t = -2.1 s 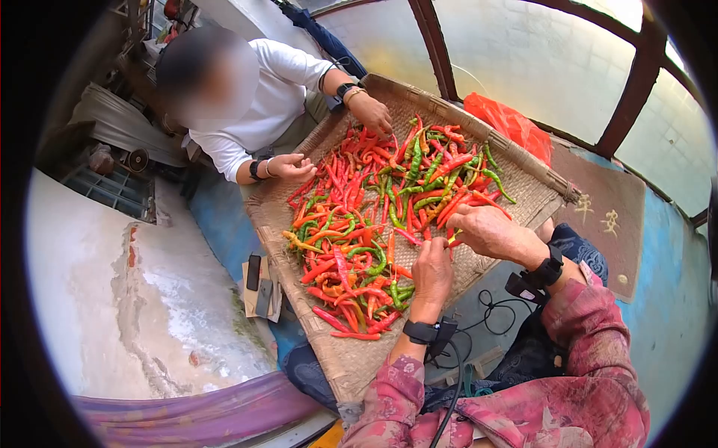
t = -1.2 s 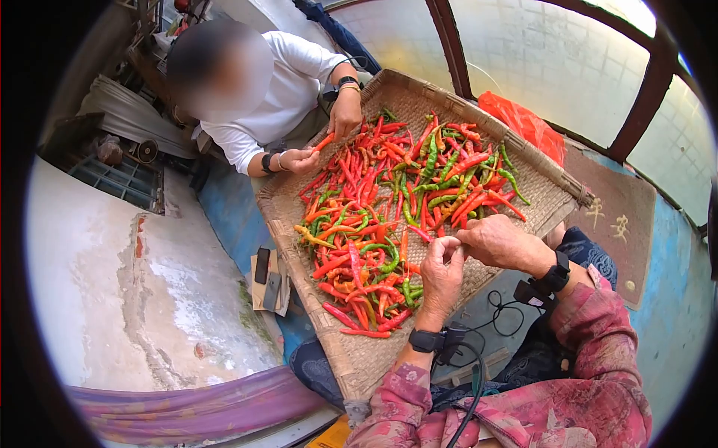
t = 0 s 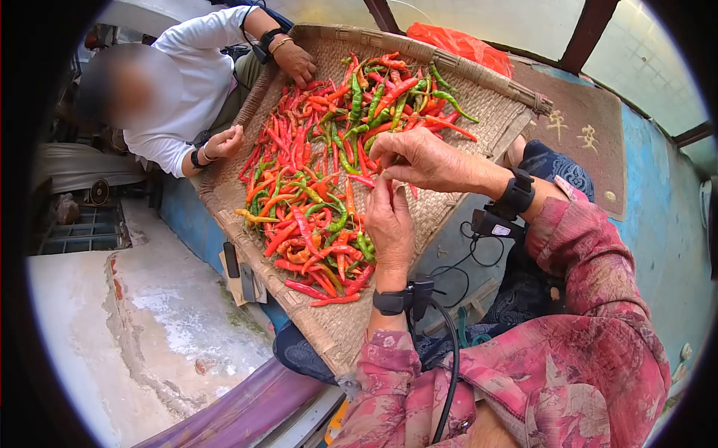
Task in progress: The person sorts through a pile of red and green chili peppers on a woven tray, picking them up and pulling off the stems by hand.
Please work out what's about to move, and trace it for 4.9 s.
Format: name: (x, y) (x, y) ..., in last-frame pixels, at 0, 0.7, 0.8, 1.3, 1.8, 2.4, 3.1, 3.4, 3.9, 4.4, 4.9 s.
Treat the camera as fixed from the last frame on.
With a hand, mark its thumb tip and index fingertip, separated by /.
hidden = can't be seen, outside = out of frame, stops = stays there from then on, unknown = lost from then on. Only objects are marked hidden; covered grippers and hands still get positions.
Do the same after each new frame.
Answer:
long red chili pepper: (390, 185) (316, 190) (302, 189) (315, 212) (315, 212) (315, 212) (315, 212) (315, 212) hidden hidden hidden
red chili pepper: hidden hidden hidden hidden hidden (360, 152) (365, 175) (363, 170) (264, 215) hidden hidden
left hand: (394, 188)/(377, 169) (317, 183)/(321, 177) (293, 186)/(301, 178) (362, 189)/(359, 180) (359, 187)/(351, 176) (367, 161)/(352, 156) (366, 169)/(366, 167) (359, 168)/(362, 164) (294, 186)/(307, 174) (287, 189)/(276, 183) (348, 153)/(336, 141)
right hand: (390, 173)/(378, 157) (395, 161)/(388, 155) (394, 165)/(388, 158) (400, 168)/(399, 165) (396, 179)/(386, 165) (405, 141)/(408, 136) (388, 179)/(381, 166) (393, 170)/(398, 162) (388, 139)/(382, 138) (397, 118)/(392, 119) (391, 125)/(387, 122)

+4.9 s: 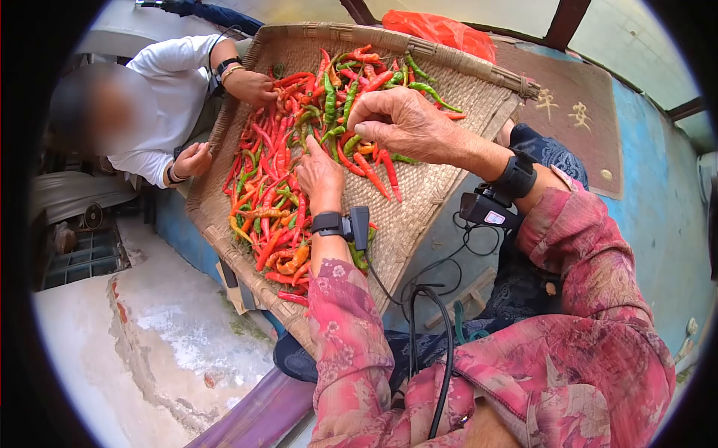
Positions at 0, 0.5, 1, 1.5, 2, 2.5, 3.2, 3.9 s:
small red chili pepper: hidden (346, 170) (365, 196) (262, 227) (267, 235) hidden hidden hidden
slender green chili pepper: hidden hidden hidden (353, 203) (353, 186) (286, 206) stops
pinkish red chili pepper: hidden hidden hidden hidden hidden hidden (337, 191) (327, 213)
left hand: (327, 157)/(313, 145) (358, 170)/(345, 160) (369, 197)/(360, 188) (261, 222)/(251, 220) (357, 185)/(347, 181) (234, 225)/(216, 230) (353, 191)/(340, 184) (260, 201)/(269, 196)
right hand: (361, 131)/(356, 127) (366, 134)/(361, 132) (362, 182)/(359, 169) (369, 144)/(371, 142) (367, 155)/(371, 152) (367, 155)/(371, 152) (371, 160)/(377, 157) (377, 173)/(384, 169)

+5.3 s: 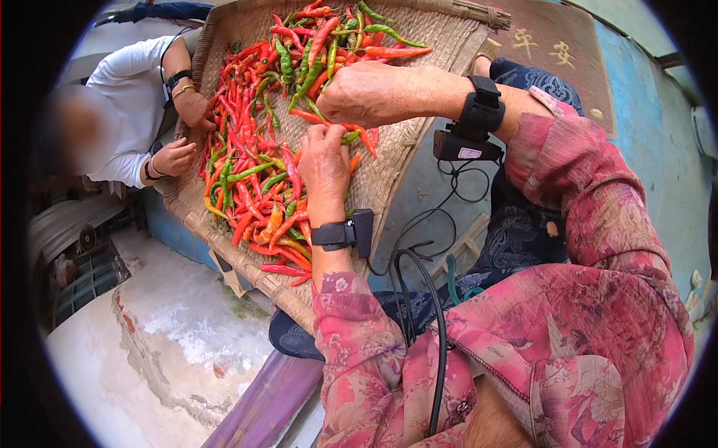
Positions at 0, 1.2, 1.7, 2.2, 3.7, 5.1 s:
long orange-red chili pepper: hidden (332, 128) (315, 133) (300, 133) hidden hidden
tapered red chili pepper: hidden hidden hidden hidden (319, 141) (338, 142)
left hand: (342, 145)/(341, 134) (322, 126)/(320, 122) (327, 141)/(309, 138) (320, 153)/(305, 148) (292, 139)/(298, 134) (333, 142)/(336, 136)
right hand: (339, 119)/(345, 110) (363, 197)/(353, 192) (360, 158)/(366, 149) (333, 163)/(345, 155) (349, 140)/(331, 126) (320, 89)/(321, 86)

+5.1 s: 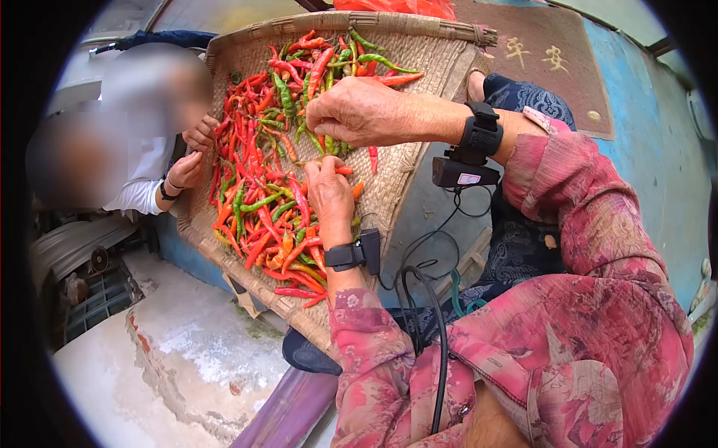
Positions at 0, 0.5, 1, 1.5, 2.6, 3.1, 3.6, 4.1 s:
tapered red chili pepper: (341, 170) (212, 198) hidden hidden hidden hidden hidden hidden
thin orange chili pepper: (287, 146) (287, 146) (283, 141) (266, 176) hidden hidden hidden hidden
olive-orange chili pepper: hidden (300, 169) (300, 169) (300, 169) (335, 166) (315, 176) hidden hidden
left hand: (337, 171)/(339, 165) (207, 222)/(215, 212) (289, 146)/(277, 149) (279, 164)/(282, 161) (333, 171)/(321, 161) (321, 186)/(319, 184) (249, 209)/(261, 188) (342, 152)/(326, 151)
right hand: (319, 127)/(320, 124) (322, 143)/(322, 139) (312, 118)/(312, 114) (309, 129)/(314, 125) (314, 145)/(316, 136) (332, 134)/(329, 126) (335, 139)/(339, 128) (338, 139)/(334, 129)

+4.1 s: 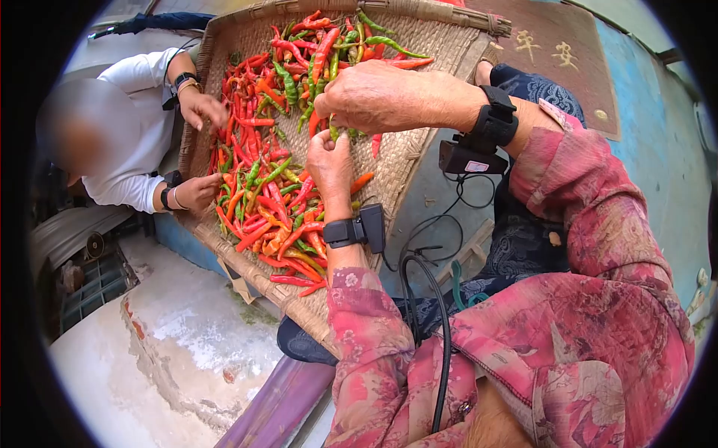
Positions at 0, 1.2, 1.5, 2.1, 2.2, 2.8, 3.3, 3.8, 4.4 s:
small green chili pepper: (333, 131) (248, 197) hidden hidden hidden hidden hidden hidden hidden
short red chili pepper: hidden hidden (324, 104) (306, 179) (306, 181) hidden hidden hidden hidden
straight orange-red chili pepper: (321, 117) (321, 117) (321, 117) (321, 117) (321, 117) (321, 117) (332, 123) (296, 168) (322, 155)
curved orange chili pepper: hidden (338, 113) (338, 113) (338, 113) (338, 113) (338, 113) (349, 110) (316, 149) (336, 162)
left hand: (344, 136)/(327, 134) (281, 145)/(283, 137) (331, 108)/(319, 93) (298, 182)/(305, 177) (299, 185)/(307, 180) (349, 146)/(341, 139) (334, 135)/(338, 137) (305, 176)/(314, 178) (323, 168)/(336, 160)
right hand: (342, 121)/(338, 110) (311, 85)/(320, 80) (328, 84)/(339, 80) (333, 96)/(344, 89) (334, 98)/(346, 90) (347, 93)/(355, 84) (345, 77)/(349, 64) (337, 144)/(346, 127) (349, 165)/(363, 142)

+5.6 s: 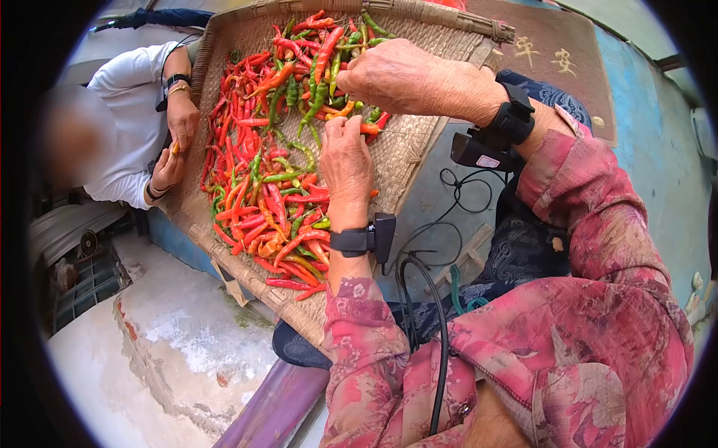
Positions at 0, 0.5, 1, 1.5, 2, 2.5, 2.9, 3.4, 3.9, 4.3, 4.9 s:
tapered orange-red chili pepper: (367, 129) (276, 151) hidden hidden hidden hidden hidden hidden hidden hidden hidden
bright red chili pepper: hidden hidden (400, 104) (401, 100) (219, 183) hidden hidden hidden hidden hidden hidden
crimson chili pepper: (381, 122) (381, 122) (381, 122) (381, 122) (381, 122) (382, 127) (265, 167) (264, 178) hidden hidden hidden
wrinkled green chili pepper: hidden (376, 121) (376, 121) (376, 121) (376, 121) (376, 121) (376, 121) (376, 121) (378, 116) (299, 162) (274, 206)
left hand: (360, 135)/(359, 118) (264, 147)/(266, 139) (349, 121)/(345, 116) (396, 108)/(388, 105) (230, 179)/(235, 169) (380, 132)/(378, 125) (248, 165)/(255, 164) (228, 215)/(232, 194) (368, 135)/(360, 126) (308, 152)/(310, 150) (283, 188)/(294, 175)
right hand: (366, 91)/(363, 83) (367, 110)/(367, 101) (364, 77)/(363, 70) (368, 69)/(368, 63) (358, 75)/(360, 69) (363, 82)/(359, 74) (366, 86)/(363, 79) (356, 83)/(354, 77) (362, 83)/(359, 78) (348, 149)/(353, 129) (368, 140)/(372, 132)

